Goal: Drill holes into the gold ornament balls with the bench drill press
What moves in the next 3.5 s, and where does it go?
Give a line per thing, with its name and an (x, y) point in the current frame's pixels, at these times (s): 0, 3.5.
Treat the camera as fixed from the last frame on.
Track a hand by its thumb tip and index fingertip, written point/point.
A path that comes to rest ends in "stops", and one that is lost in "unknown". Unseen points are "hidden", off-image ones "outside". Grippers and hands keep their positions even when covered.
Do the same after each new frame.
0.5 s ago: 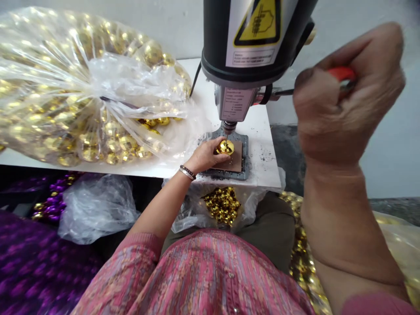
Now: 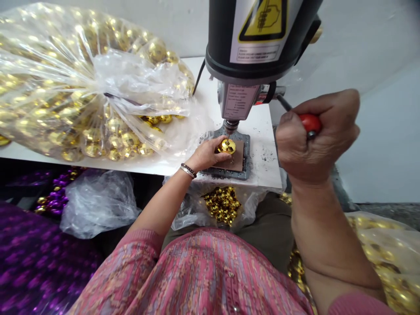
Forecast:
drill press lever with red knob: (299, 116) (300, 94)
left hand: (227, 156)/(230, 141) (192, 157)/(182, 144)
right hand: (283, 118)/(282, 119) (316, 73)/(318, 88)

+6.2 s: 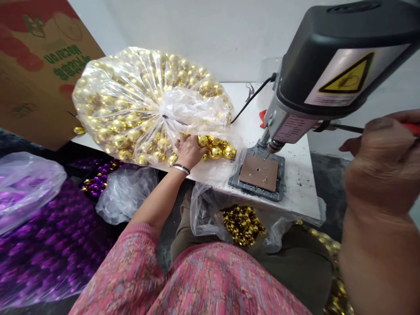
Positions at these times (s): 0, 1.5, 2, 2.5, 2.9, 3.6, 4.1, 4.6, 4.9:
drill press lever with red knob: (364, 130) hidden hidden hidden (383, 109) (350, 151) (334, 158) (361, 124) (360, 126)
gold ornament ball: hidden (265, 162) (269, 163) (271, 164) (268, 163) (269, 163) (266, 164) (264, 179) (250, 225)
left hand: (205, 150)/(200, 141) (256, 170)/(250, 156) (255, 172)/(258, 157) (259, 174)/(262, 155) (263, 175)/(262, 156) (263, 175)/(263, 157) (263, 175)/(263, 159) (259, 192)/(262, 170) (216, 154)/(214, 145)

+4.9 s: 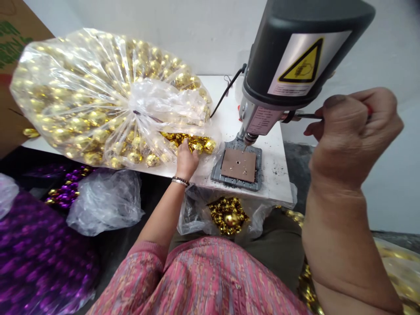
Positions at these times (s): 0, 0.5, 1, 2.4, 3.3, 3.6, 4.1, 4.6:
drill press lever with red knob: (318, 116) (319, 116) (323, 96) (329, 125) (300, 146) (323, 118) stops
gold ornament ball: hidden (201, 153) (226, 161) (239, 158) (241, 158) (241, 158) (230, 206) hidden
left hand: (197, 150)/(195, 141) (208, 158)/(203, 143) (229, 167)/(226, 153) (240, 167)/(243, 151) (242, 167)/(243, 154) (242, 169)/(243, 152) (206, 151)/(210, 145) (206, 151)/(206, 142)
right hand: (323, 97)/(324, 113) (320, 100)/(318, 114) (345, 45)/(345, 73) (319, 115)/(332, 130) (293, 149)/(291, 150) (329, 108)/(321, 123) (334, 92)/(336, 112) (334, 94)/(333, 112)

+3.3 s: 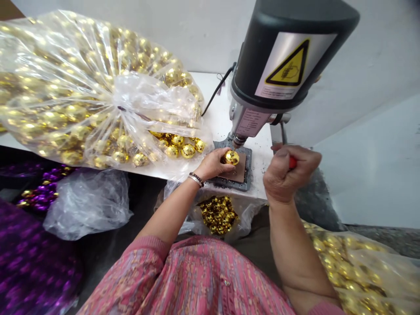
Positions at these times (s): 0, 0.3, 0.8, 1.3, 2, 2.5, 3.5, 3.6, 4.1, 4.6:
drill press lever with red knob: (287, 149) (309, 123) (309, 119) (309, 120) (308, 96) (307, 96) (296, 144) (294, 145) (303, 140) (309, 120)
gold ornament ball: (232, 158) (232, 159) (220, 206) hidden hidden hidden hidden hidden hidden hidden
gold ornament ball: (199, 145) (199, 145) (199, 145) (199, 143) (223, 155) (229, 157) (232, 158) (232, 158) (232, 158) (227, 193)
left hand: (232, 168)/(234, 154) (233, 170)/(234, 153) (197, 151)/(202, 145) (197, 151)/(197, 141) (224, 153)/(223, 151) (231, 162)/(228, 151) (233, 167)/(232, 150) (233, 166)/(232, 150) (235, 168)/(233, 153) (216, 162)/(215, 151)
right hand: (280, 152)/(278, 153) (315, 113)/(307, 127) (320, 97)/(321, 117) (320, 100)/(318, 117) (335, 33)/(341, 63) (323, 22)/(346, 61) (289, 144)/(285, 143) (287, 146)/(283, 145) (300, 135)/(294, 140) (324, 97)/(316, 118)

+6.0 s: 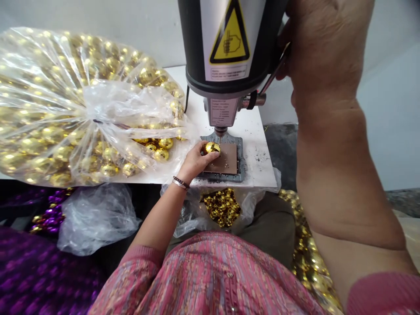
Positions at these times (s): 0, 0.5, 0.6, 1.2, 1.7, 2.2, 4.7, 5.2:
drill press lever with red knob: (277, 68) (277, 67) (279, 67) (277, 123) (273, 128) (282, 93) hidden hidden
gold ornament ball: (212, 150) (221, 152) (221, 151) (222, 151) (222, 151) (222, 152) hidden hidden
left hand: (218, 153)/(213, 146) (222, 161)/(221, 142) (223, 161)/(222, 142) (225, 162)/(223, 143) (225, 162)/(224, 145) (225, 163)/(223, 144) (216, 158)/(218, 145) (218, 158)/(219, 146)
right hand: outside/(292, 22) outside/(299, 11) outside/(303, 12) (268, 124)/(268, 128) (268, 132)/(264, 132) (300, 68)/(296, 90) unknown

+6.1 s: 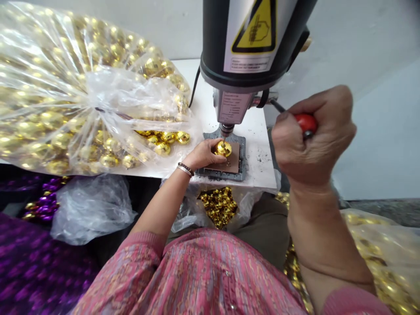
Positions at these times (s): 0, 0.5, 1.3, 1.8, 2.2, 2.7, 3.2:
drill press lever with red knob: (293, 118) (282, 128) (299, 91) (295, 95) (294, 96) (295, 73) (291, 68)
gold ornament ball: (224, 150) (224, 149) (224, 158) hidden hidden hidden hidden
gold ornament ball: (183, 137) (183, 137) (183, 137) (187, 136) (187, 138) (210, 148) (217, 146)
left hand: (224, 160)/(227, 147) (226, 161)/(227, 149) (225, 171)/(227, 152) (184, 135)/(183, 135) (190, 139)/(186, 132) (217, 147)/(211, 142) (223, 151)/(216, 141)
right hand: (282, 114)/(289, 123) (276, 131)/(271, 131) (314, 57)/(310, 81) (304, 70)/(309, 86) (303, 67)/(301, 86) (320, 1)/(323, 32) outside/(317, 11)

